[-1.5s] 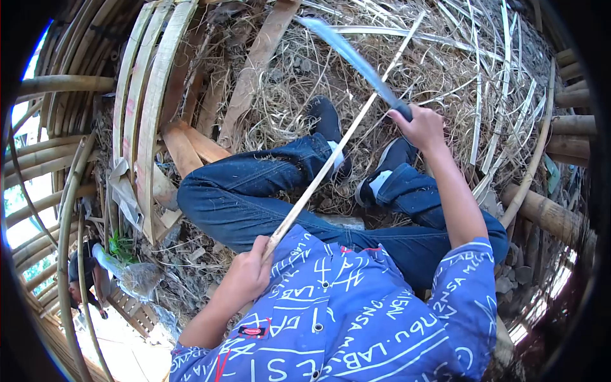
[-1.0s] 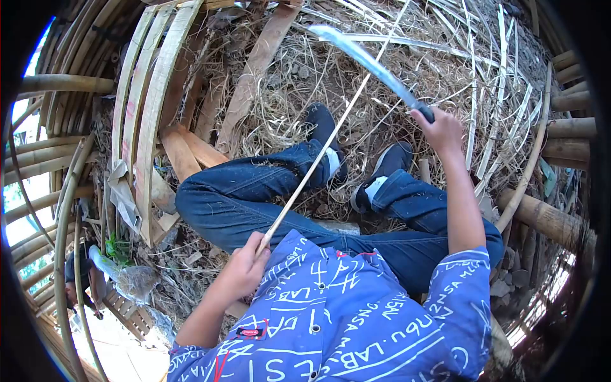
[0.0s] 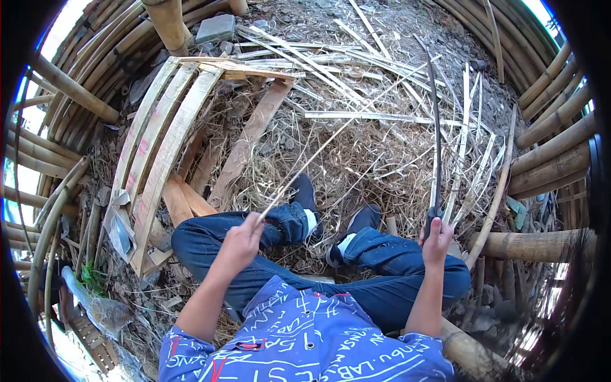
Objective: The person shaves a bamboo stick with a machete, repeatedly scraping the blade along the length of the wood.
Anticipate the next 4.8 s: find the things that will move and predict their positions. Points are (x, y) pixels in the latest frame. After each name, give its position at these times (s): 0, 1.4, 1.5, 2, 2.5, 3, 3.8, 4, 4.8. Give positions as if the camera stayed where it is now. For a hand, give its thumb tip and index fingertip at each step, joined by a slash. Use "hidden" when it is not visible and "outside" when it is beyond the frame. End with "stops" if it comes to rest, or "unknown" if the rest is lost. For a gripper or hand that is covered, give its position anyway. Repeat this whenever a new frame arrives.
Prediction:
long thin bamboo stick: (329, 139) (307, 179) (302, 177) (309, 184) (317, 189) (320, 188) (321, 196) (314, 199) (326, 199)
machete with dark handle: (437, 134) (298, 171) (295, 175) (296, 179) (293, 183) (288, 179) (334, 145) (356, 138) (269, 209)
left hand: (263, 222)/(261, 219) (265, 246)/(263, 259) (266, 249)/(265, 261) (267, 251)/(262, 256) (271, 256)/(264, 262) (273, 257)/(266, 265) (270, 274)/(266, 282) (255, 284)/(253, 292) (274, 271)/(275, 282)
right hand: (437, 214)/(425, 227) (323, 211)/(333, 224) (322, 211)/(333, 222) (322, 214)/(338, 219) (325, 212)/(340, 214) (320, 212)/(335, 214) (357, 175)/(369, 181) (373, 161)/(386, 169) (310, 243)/(324, 246)

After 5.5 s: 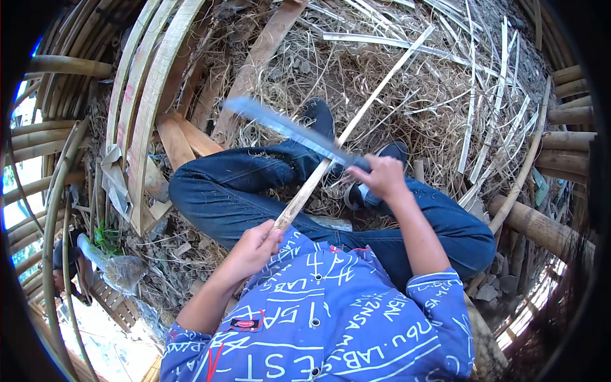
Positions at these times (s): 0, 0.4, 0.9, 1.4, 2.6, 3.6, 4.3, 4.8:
long thin bamboo stick: (344, 137) (347, 135) (347, 140) (345, 136) (349, 136) (347, 138) (354, 145) (347, 140)
machete with dark handle: (301, 135) (348, 98) (357, 97) (362, 95) (379, 80) (369, 89) (403, 80) (393, 88)
left hand: (279, 227)/(280, 239) (277, 225)/(276, 237) (278, 236)/(276, 245) (273, 232)/(271, 240) (279, 231)/(279, 239) (271, 237)/(272, 242) (274, 238)/(275, 243) (265, 233)/(264, 240)
right hand: (348, 168)/(367, 165) (379, 142)/(394, 153) (385, 131)/(400, 139) (385, 139)/(401, 142) (403, 116)/(419, 126) (400, 130)/(419, 134) (426, 114)/(438, 126) (417, 125)/(432, 133)

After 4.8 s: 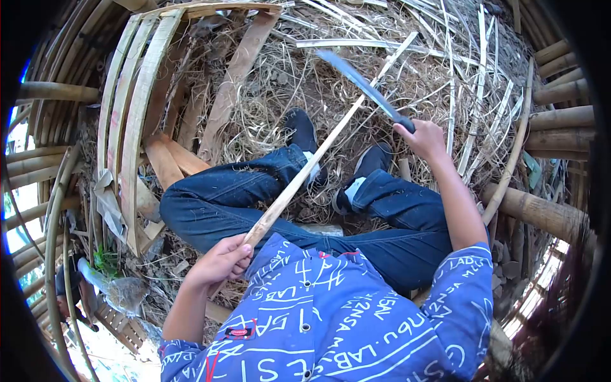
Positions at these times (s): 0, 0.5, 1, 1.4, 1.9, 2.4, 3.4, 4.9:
long thin bamboo stick: (324, 147) (326, 147) (323, 149) (323, 149) (330, 148) (335, 148) (338, 153) (315, 146)
machete with dark handle: (368, 90) (382, 81) (386, 95) (349, 116) (358, 114) (389, 89) (394, 89) (250, 162)
left hand: (252, 245)/(252, 252) (253, 243)/(249, 254) (252, 239)/(248, 251) (246, 239)/(240, 257) (251, 235)/(243, 251) (258, 238)/(253, 252) (263, 244)/(258, 257) (261, 237)/(253, 248)
right hand: (395, 124)/(413, 130) (407, 112)/(423, 124) (392, 104)/(387, 130) (387, 147)/(405, 151) (401, 136)/(420, 134) (413, 121)/(431, 128) (417, 122)/(434, 129) (298, 202)/(316, 204)

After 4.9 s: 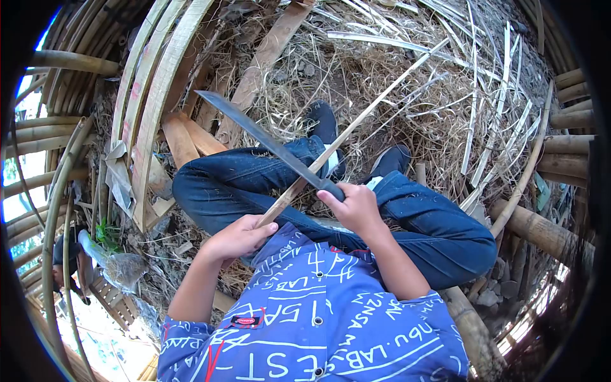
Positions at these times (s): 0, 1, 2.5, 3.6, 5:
long thin bamboo stick: (342, 138) (343, 136) (349, 132) (340, 100) (337, 42)
machete with dark handle: (273, 146) (286, 146) (355, 108) (280, 141) (323, 117)
left hand: (276, 223)/(267, 234) (274, 218)/(265, 231) (263, 227)/(260, 241) (275, 205)/(269, 213) (314, 168)/(316, 166)
right hand: (318, 192)/(334, 196) (333, 189)/(356, 191) (385, 146)/(405, 153) (338, 207)/(355, 204) (369, 210)/(384, 212)

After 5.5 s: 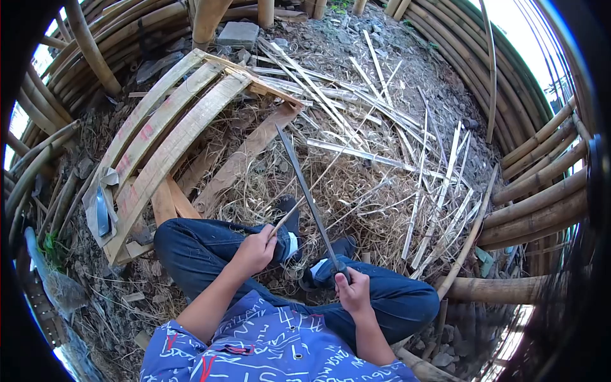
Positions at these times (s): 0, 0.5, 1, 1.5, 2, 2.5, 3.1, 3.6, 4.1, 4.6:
long thin bamboo stick: (329, 167) (331, 174) (332, 201) (326, 214) (327, 211) (327, 209) (325, 210) (323, 218) (316, 210) (319, 217)
machete with dark handle: (311, 203) (303, 205) (282, 208) (292, 212) (277, 223) (290, 209) (310, 195) (337, 184) (271, 217) (336, 193)
left hand: (279, 239)/(273, 233) (273, 241)/(258, 241) (270, 255)/(256, 259) (264, 274)/(252, 276) (264, 271)/(254, 272) (267, 273)/(257, 275) (267, 276)/(258, 279) (255, 287)/(246, 289) (255, 275)/(246, 277) (256, 285)/(246, 286)
right hand: (333, 271)/(339, 281) (321, 258)/(325, 269) (302, 252)/(311, 262) (311, 251)/(319, 260) (306, 263)/(318, 270) (312, 253)/(321, 260) (323, 235)/(329, 246) (347, 215)/(357, 226) (297, 263)/(305, 270) (344, 226)/(351, 240)

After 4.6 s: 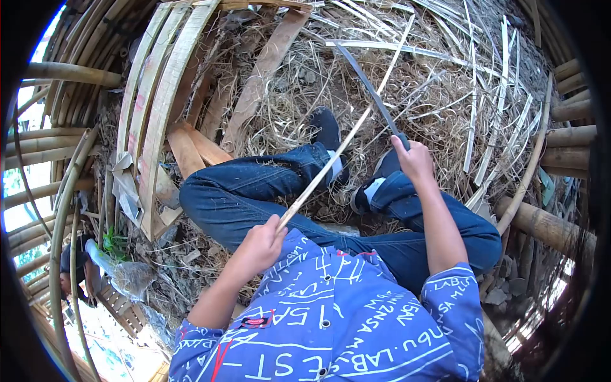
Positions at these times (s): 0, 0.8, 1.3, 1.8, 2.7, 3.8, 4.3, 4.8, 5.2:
long thin bamboo stick: (354, 130) (349, 124) (348, 122) (347, 125) (340, 133) (329, 141) (331, 135) (332, 129) (329, 135)
machete with dark handle: (374, 95) (323, 117) (321, 108) (299, 141) (277, 155) (322, 111) (342, 96) (341, 86) (349, 89)
left hand: (287, 228)/(277, 230) (281, 221)/(272, 220) (285, 213)/(273, 211) (286, 214)/(274, 219) (280, 223)/(265, 231) (281, 218)/(279, 233) (279, 218)/(275, 234) (272, 224)/(270, 237) (271, 224)/(267, 237)
right hand: (391, 136)/(403, 152) (360, 147)/(376, 153) (350, 151)/(363, 160) (343, 174)/(362, 174) (324, 191)/(344, 192) (355, 144)/(371, 151) (363, 134)/(379, 143) (373, 123)/(393, 128) (381, 131)/(394, 137)

